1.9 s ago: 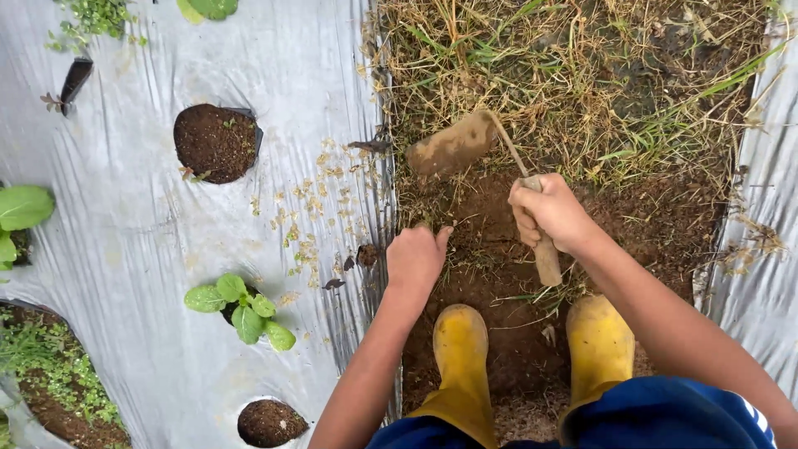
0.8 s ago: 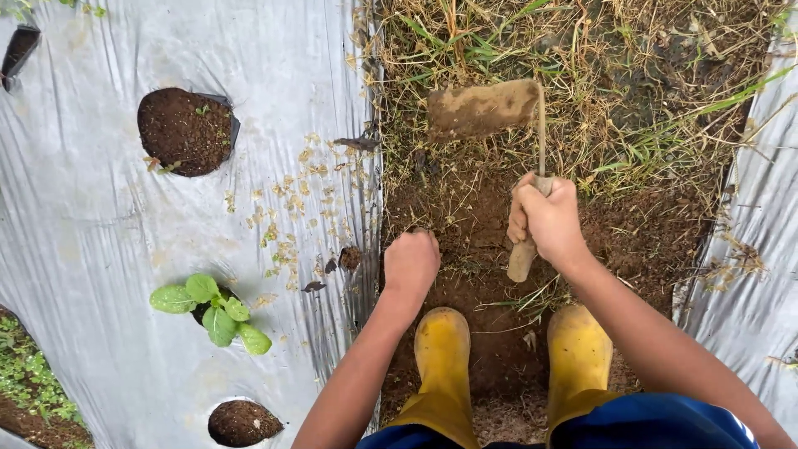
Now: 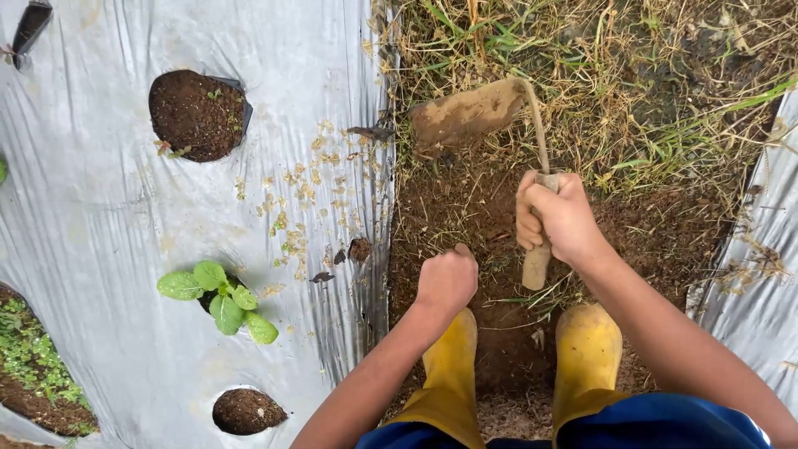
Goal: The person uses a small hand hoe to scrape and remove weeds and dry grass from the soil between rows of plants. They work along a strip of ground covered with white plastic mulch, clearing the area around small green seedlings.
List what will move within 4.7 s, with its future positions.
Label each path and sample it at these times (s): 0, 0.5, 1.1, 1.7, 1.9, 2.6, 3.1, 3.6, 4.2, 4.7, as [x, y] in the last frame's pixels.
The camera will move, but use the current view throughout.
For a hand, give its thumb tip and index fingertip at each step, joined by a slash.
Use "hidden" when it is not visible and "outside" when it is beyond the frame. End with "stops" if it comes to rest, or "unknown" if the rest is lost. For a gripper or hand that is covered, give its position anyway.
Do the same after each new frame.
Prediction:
small hand hoe with wooden handle: [540, 135] [524, 149] [563, 166] [504, 181] [493, 224] [512, 241] [578, 247] [523, 227] [534, 236] [544, 260]
left hand: [466, 262]/[458, 264] [466, 269]/[462, 267] [483, 280]/[490, 261] [507, 297]/[506, 295] [511, 319]/[509, 319] [506, 308]/[502, 310] [529, 297]/[537, 282] [544, 322]/[545, 323] [541, 333]/[537, 336] [542, 348]/[538, 352]
right hand: [520, 197]/[524, 212] [512, 207]/[520, 224] [545, 223]/[548, 250] [505, 233]/[508, 251] [517, 262]/[526, 277] [535, 278]/[548, 293] [575, 293]/[583, 312] [538, 273]/[549, 293] [548, 284]/[563, 302] [562, 299]/[580, 315]

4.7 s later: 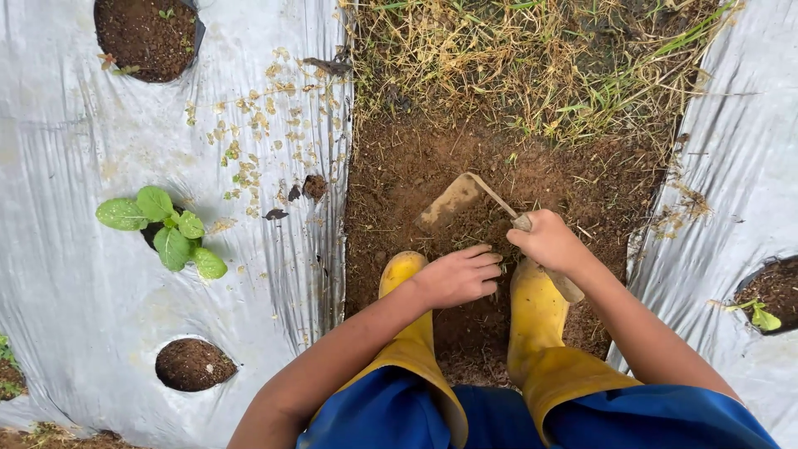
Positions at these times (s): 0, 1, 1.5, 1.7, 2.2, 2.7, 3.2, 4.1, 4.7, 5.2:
small hand hoe with wooden handle: [495, 198] [553, 201] [548, 213] [636, 184] [594, 247] [665, 214] [605, 232] [480, 191] [602, 195] [486, 156]
left hand: [492, 281]/[487, 284] [506, 258]/[517, 240] [516, 257]/[536, 238] [522, 259]/[539, 244] [560, 267]/[571, 241] [538, 279]/[553, 266] [502, 283]/[498, 242] [510, 307]/[527, 294] [506, 271]/[550, 292] [380, 213]/[378, 182]
right hand: [512, 236]/[528, 249] [548, 246]/[552, 254] [545, 259]/[548, 268] [600, 225]/[599, 235] [572, 285]/[574, 296] [624, 247]/[630, 260] [595, 276]/[596, 291] [491, 228]/[505, 241] [604, 239]/[614, 257] [476, 200]/[480, 211]

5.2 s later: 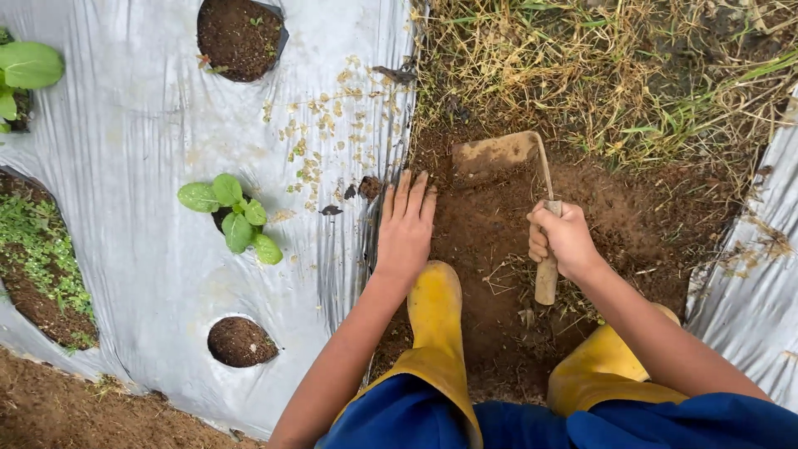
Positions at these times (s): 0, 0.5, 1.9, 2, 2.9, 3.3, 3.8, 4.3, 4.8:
small hand hoe with wooden handle: [546, 172] [525, 157] [478, 173] [500, 162] [502, 149] [518, 160] [534, 142] [527, 145] [516, 183]
left hand: [432, 220]/[433, 189] [427, 194]/[427, 177] [442, 264]/[450, 257] [440, 262]/[447, 255] [440, 260]/[440, 255] [426, 240]/[429, 224] [436, 226]/[434, 219] [461, 253]/[466, 240] [450, 245]/[459, 241]
right hand: [531, 216]/[534, 227] [508, 201]/[511, 208] [480, 219]/[482, 227] [492, 208]/[496, 215] [493, 199]/[498, 208] [516, 201]/[524, 222] [517, 190]/[519, 202] [518, 195]/[524, 209] [523, 229]/[536, 245]

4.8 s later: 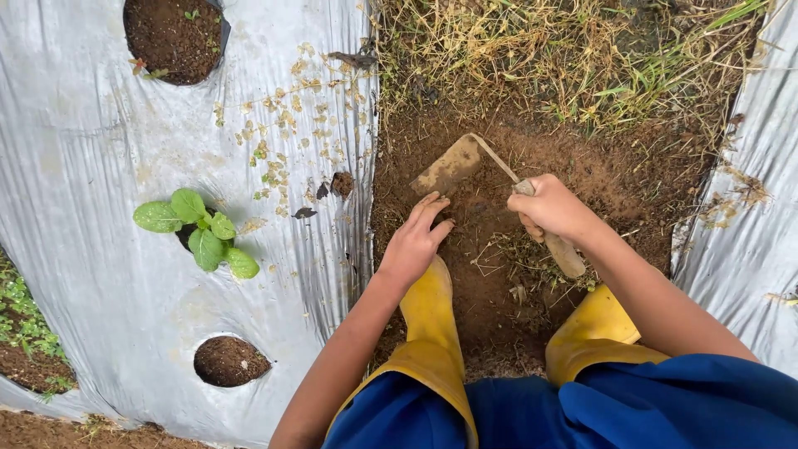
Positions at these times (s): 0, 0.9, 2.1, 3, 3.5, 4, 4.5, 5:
small hand hoe with wooden handle: [497, 160] [673, 225] [623, 207] [742, 181] [704, 222] [702, 236] [724, 209] [692, 247]
left hand: [437, 231]/[446, 226] [585, 264]/[596, 246] [574, 262]/[578, 237] [573, 261]/[582, 248] [590, 265]/[595, 252] [640, 243]/[666, 234] [644, 241]/[669, 234] [624, 260]/[634, 261]
right hand: [510, 206]/[525, 221] [646, 266]/[651, 284] [611, 253]/[622, 267] [700, 221]/[700, 235] [670, 263]/[670, 276] [670, 273]/[675, 290] [692, 250]/[696, 268] [669, 289]/[669, 300]

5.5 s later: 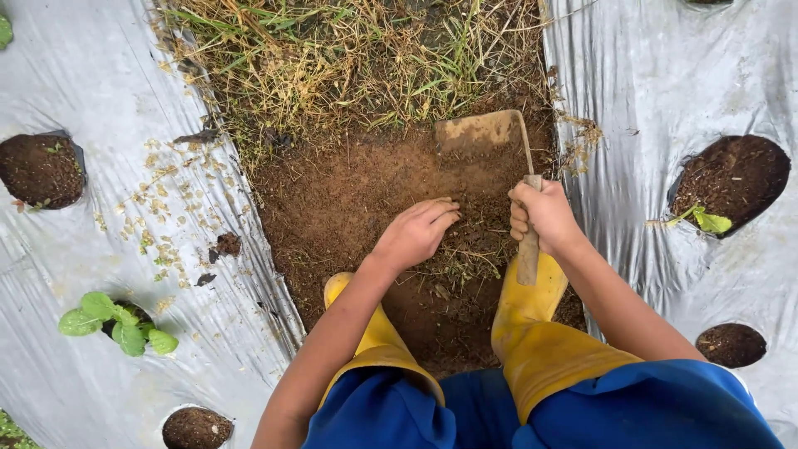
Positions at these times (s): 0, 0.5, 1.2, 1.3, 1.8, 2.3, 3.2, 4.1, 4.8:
small hand hoe with wooden handle: [526, 147] [562, 179] [560, 217] [550, 215] [561, 186] [556, 201] [562, 188] [630, 188] [637, 203]
left hand: [447, 223]/[455, 218] [473, 236]/[484, 233] [492, 239]/[511, 236] [506, 235]/[527, 225] [509, 236]/[524, 230] [503, 243]/[518, 236] [517, 227]/[521, 217] [546, 187]/[550, 178] [526, 208]/[531, 204]
right hand: [511, 194]/[514, 203] [550, 226]/[551, 236] [552, 264]/[554, 275] [547, 265]/[548, 276] [551, 234]/[551, 243] [547, 247]/[549, 258] [556, 241]/[557, 256] [583, 229]/[581, 248] [594, 245]/[588, 263]

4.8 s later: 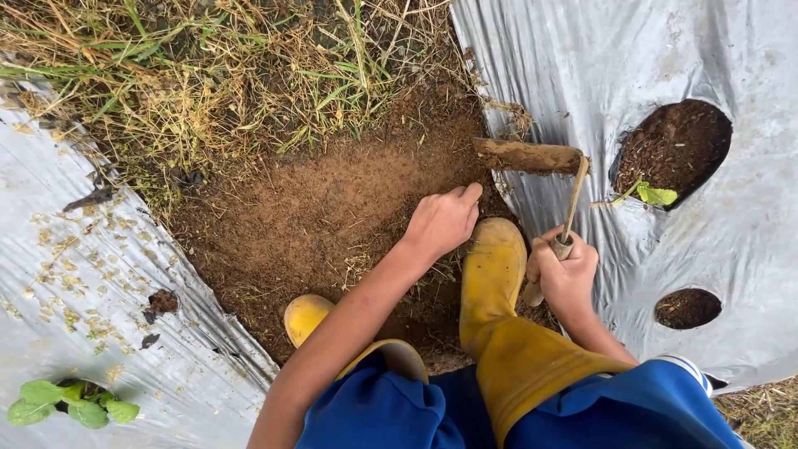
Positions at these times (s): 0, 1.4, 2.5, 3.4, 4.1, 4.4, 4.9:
small hand hoe with wooden handle: [575, 196] [498, 213] [510, 249] [474, 318] [118, 228] [172, 139] [187, 117]
left hand: [468, 207]/[474, 200] [399, 289]/[390, 255] [452, 300]/[455, 270] [408, 320]/[429, 314] [181, 325]/[180, 314] [193, 267]/[205, 251] [162, 205]/[136, 183]
right hand: [537, 244]/[532, 266] [493, 260]/[499, 273] [500, 292]/[504, 316] [453, 368]/[457, 404] [162, 272]/[173, 293] [196, 189]/[209, 203] [207, 165]/[218, 174]

